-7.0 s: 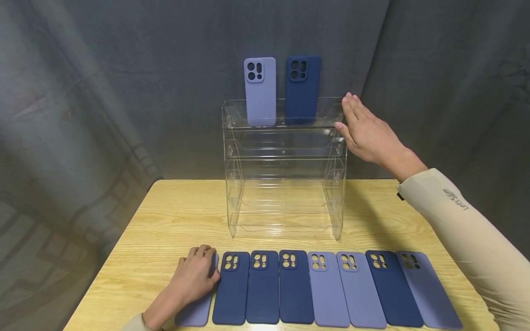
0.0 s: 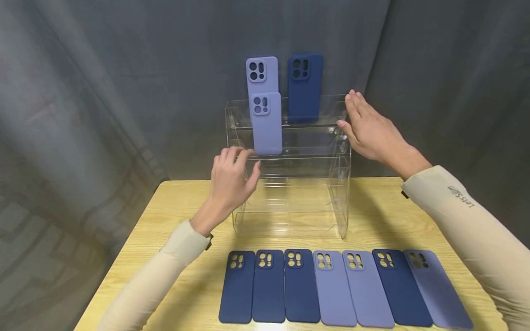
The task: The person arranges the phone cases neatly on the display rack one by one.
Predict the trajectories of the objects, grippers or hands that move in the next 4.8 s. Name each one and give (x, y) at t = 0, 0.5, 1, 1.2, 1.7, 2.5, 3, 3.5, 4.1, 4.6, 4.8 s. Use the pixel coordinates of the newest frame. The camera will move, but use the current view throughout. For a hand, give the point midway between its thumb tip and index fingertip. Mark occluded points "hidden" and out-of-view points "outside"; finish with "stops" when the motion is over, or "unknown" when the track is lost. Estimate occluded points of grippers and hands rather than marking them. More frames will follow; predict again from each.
navy blue phone case: (238, 286) (238, 286) (238, 286) (238, 286) (236, 286) (234, 282) (231, 282) (239, 266) (255, 233) (270, 203) (276, 189)
left hand: (258, 159) (249, 242) (246, 268) (247, 269) (249, 268) (250, 263) (249, 262) (255, 243) (272, 214) (287, 183) (294, 168)

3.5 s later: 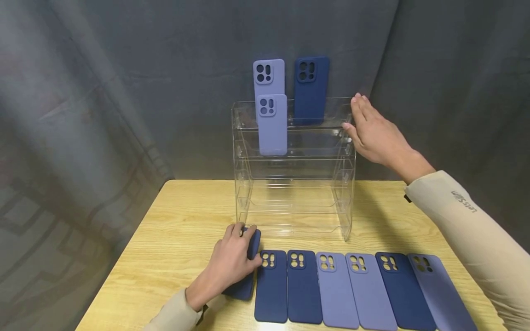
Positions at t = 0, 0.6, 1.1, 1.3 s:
navy blue phone case: (243, 265) (260, 232) (275, 203) (282, 189)
left hand: (259, 243) (276, 214) (292, 184) (299, 169)

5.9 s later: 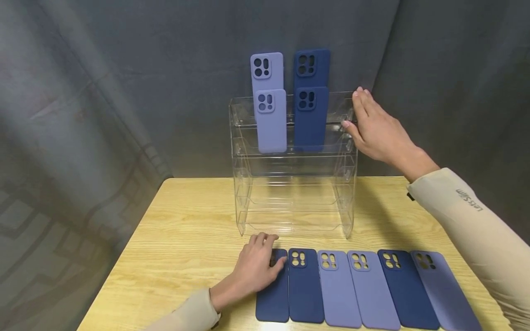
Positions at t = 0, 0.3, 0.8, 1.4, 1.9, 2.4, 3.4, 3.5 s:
navy blue phone case: (272, 285) (272, 285) (273, 286) (268, 286) (269, 275) (274, 243) (278, 165) (278, 158)
left hand: (285, 249) (287, 259) (288, 262) (283, 271) (287, 251) (289, 218) (293, 142) (293, 136)

